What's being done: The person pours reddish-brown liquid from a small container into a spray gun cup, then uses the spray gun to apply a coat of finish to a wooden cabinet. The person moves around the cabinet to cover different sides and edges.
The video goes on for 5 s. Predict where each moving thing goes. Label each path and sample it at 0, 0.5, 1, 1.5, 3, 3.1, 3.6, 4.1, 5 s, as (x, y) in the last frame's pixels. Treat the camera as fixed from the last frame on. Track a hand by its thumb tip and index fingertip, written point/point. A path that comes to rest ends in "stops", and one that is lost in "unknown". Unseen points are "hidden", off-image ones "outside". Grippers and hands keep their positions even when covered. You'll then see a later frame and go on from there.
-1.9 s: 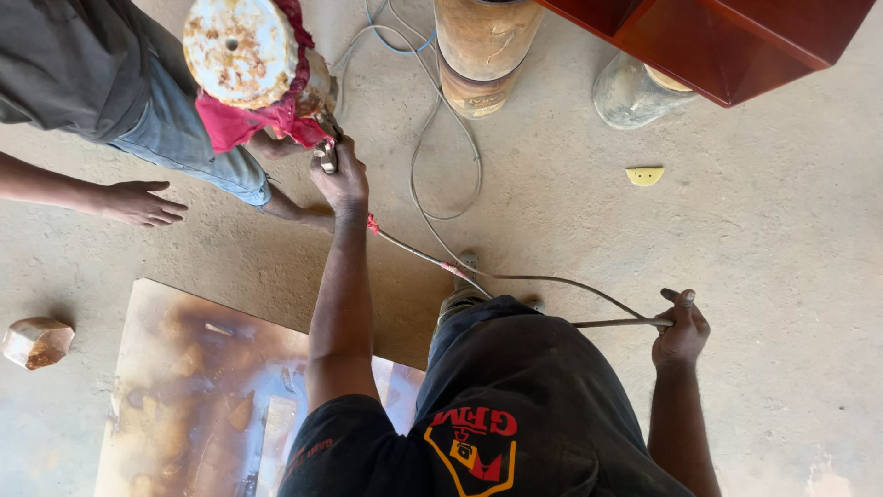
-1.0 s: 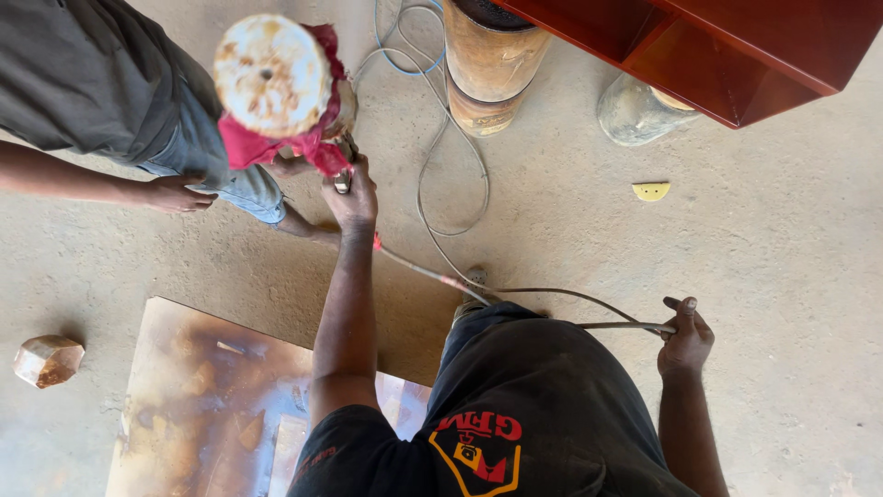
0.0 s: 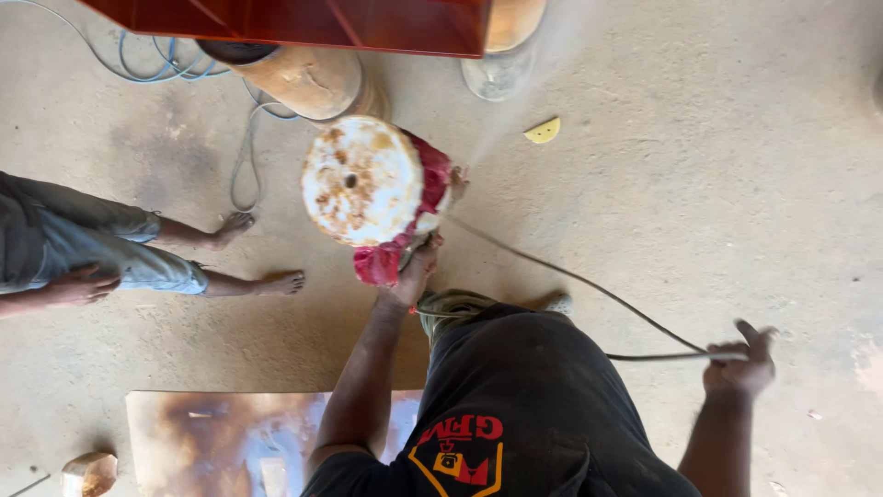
spray gun with white cup and red cloth: (389, 197) (498, 173) (503, 176) (531, 164) (536, 87) (552, 67) (543, 14) outside outside
thin grey air hose: (586, 282) (692, 241) (718, 145) (748, 111) (734, 124) (734, 122) (748, 60) (738, 12) outside
left hand: (422, 240)/(425, 233) (501, 202)/(507, 184) (565, 181)/(558, 175) (589, 153)/(582, 150) (597, 108)/(594, 106) (606, 86)/(600, 86) outside outside outside
right hand: (778, 330)/(737, 319) outside/(866, 246) outside/(868, 83) outside outside outside outside outside outside

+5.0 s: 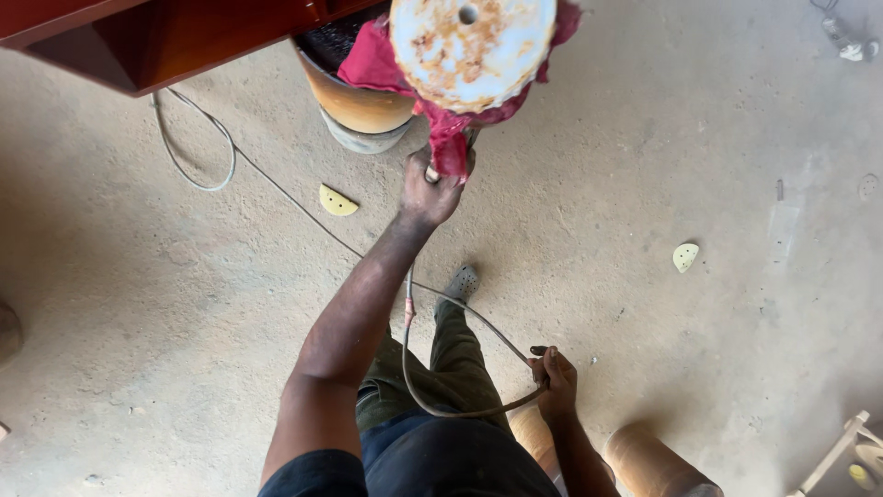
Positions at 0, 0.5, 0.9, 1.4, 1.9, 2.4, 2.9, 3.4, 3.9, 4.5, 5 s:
spray gun with white cup and red cloth: (462, 76) (498, 10) outside outside outside outside outside outside outside outside outside
thin grey air hose: (476, 313) (498, 287) (499, 247) (557, 197) (670, 193) (699, 147) (687, 147) (671, 152) (700, 152) (697, 154) (693, 157)
left hand: (468, 150)/(465, 155) (512, 79)/(503, 71) (514, 69)/(498, 52) outside/(588, 4) (634, 42)/(613, 48) (631, 101)/(605, 107) (615, 52)/(595, 67) (590, 18)/(580, 31) (640, 31)/(632, 45) (637, 64)/(626, 78) (631, 53)/(602, 56)
right hand: (553, 348)/(534, 358) (562, 321)/(551, 332) (563, 276)/(548, 279) (595, 235)/(572, 239) (686, 169)/(655, 168) (695, 181)/(684, 194) (682, 118)/(672, 125) (685, 151)/(672, 163) (696, 145)/(683, 153) (685, 128)/(674, 135) (683, 139)/(673, 150)

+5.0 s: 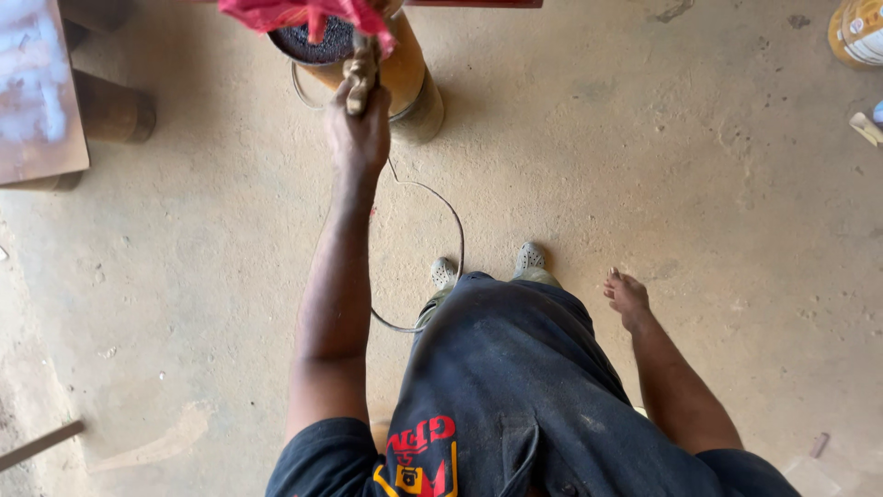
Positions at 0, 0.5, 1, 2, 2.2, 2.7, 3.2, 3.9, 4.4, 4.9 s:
spray gun with white cup and red cloth: (356, 28) (364, 23) (336, 52) (249, 83) (257, 85) (234, 100) (232, 98) (255, 90) (238, 110) (239, 103)
thin grey air hose: (458, 222) (458, 219) (454, 216) (434, 221) (433, 222) (432, 221) (422, 222) (418, 228) (397, 225) (416, 223)
left hand: (379, 93)/(372, 90) (386, 96)/(378, 93) (357, 143)/(362, 144) (268, 98)/(280, 102) (275, 102)/(280, 98) (254, 114)/(267, 120) (256, 123)/(268, 128) (271, 108)/(279, 109) (255, 151)/(269, 155) (261, 128)/(267, 122)
right hand: (609, 265)/(606, 274) (596, 256)/(590, 263) (605, 286)/(603, 293) (588, 279)/(588, 286) (590, 295)/(590, 306) (584, 274)/(582, 281) (589, 270)/(586, 278) (595, 242)/(592, 247) (587, 282)/(591, 289) (574, 252)/(574, 253)

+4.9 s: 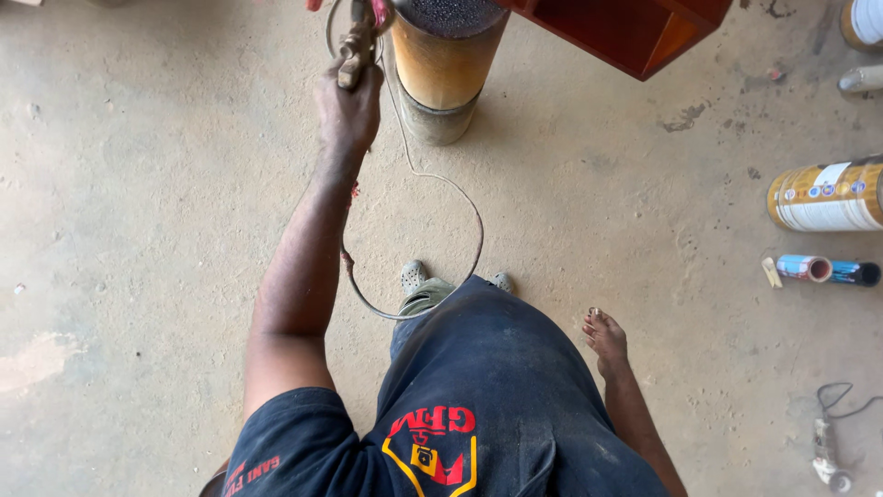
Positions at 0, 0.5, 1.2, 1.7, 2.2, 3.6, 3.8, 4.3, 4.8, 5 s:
spray gun with white cup and red cloth: (362, 30) (359, 28) (357, 17) (367, 22) (405, 64) (472, 82) (464, 87) (376, 15) (361, 4) outside
thin grey air hose: (480, 222) (480, 221) (464, 224) (455, 221) (454, 215) (482, 196) (451, 191) (421, 177) (373, 169) (353, 160)
left hand: (372, 66)/(376, 63) (366, 73)/(370, 74) (373, 62)/(378, 62) (383, 85)/(384, 83) (406, 132)/(400, 120) (446, 138)/(426, 119) (437, 126)/(421, 114) (384, 82)/(388, 89) (363, 46)/(376, 50) (365, 25)/(376, 43)
right hand: (591, 298)/(585, 299) (586, 326)/(584, 333) (577, 311)/(576, 316) (573, 321)/(571, 331) (580, 293)/(575, 302) (616, 228)/(613, 236) (586, 234)/(584, 242) (550, 254)/(550, 264) (529, 266)/(531, 272) (485, 281)/(491, 283)

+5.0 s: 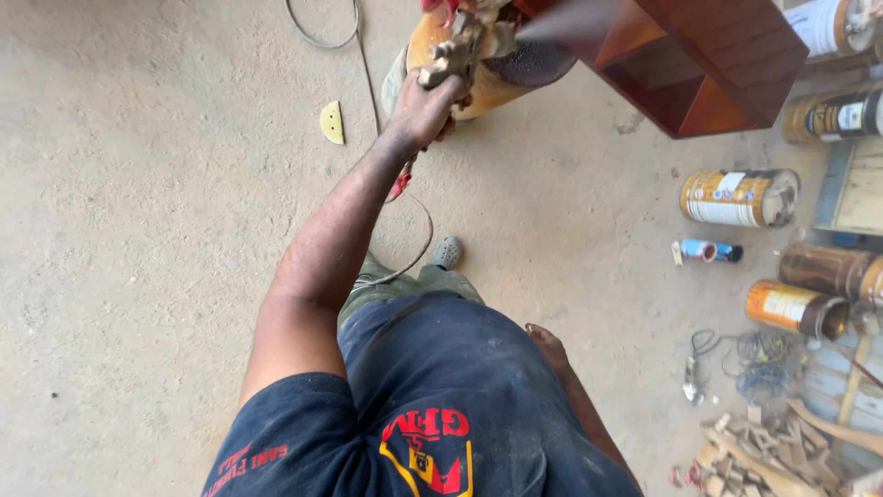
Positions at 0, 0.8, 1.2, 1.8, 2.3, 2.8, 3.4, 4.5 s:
spray gun with white cup and red cloth: (466, 36) (462, 33) (511, 61) (582, 93) (576, 106) (282, 37) (332, 49) outside
thin grey air hose: (429, 228) (406, 214) (409, 224) (455, 247) (434, 246) (360, 216) (389, 204) (172, 49)
left hand: (458, 86)/(460, 101) (439, 109)/(445, 111) (468, 142)/(470, 147) (543, 161)/(542, 168) (518, 180)/(507, 185) (316, 137)/(307, 142) (366, 127)/(359, 120) outside
right hand: (521, 320)/(520, 316) (509, 331)/(508, 331) (511, 339)/(508, 340) (534, 368)/(521, 365) (528, 361)/(519, 364) (491, 317)/(476, 314) (506, 238)/(502, 238) (307, 134)/(323, 132)

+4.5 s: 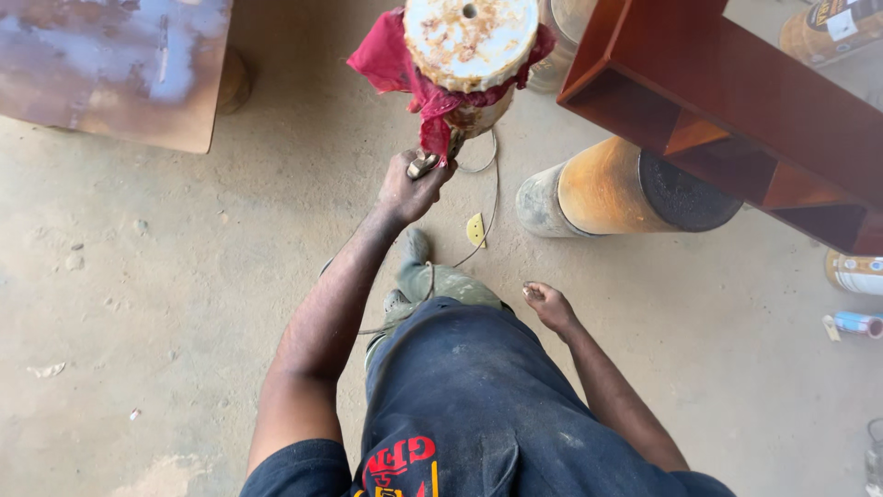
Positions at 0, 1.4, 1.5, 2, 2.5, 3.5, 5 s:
spray gun with white cup and red cloth: (462, 76) outside outside outside outside outside outside
thin grey air hose: (462, 260) (403, 70) (400, 67) (413, 29) outside (376, 36) (376, 19)
left hand: (454, 164)/(439, 177) outside outside outside outside outside outside
right hand: (513, 283)/(516, 274) (427, 257)/(428, 277) (423, 256)/(424, 274) (427, 259)/(427, 269) (325, 213)/(328, 224) (330, 225)/(327, 235) (323, 187)/(314, 205)

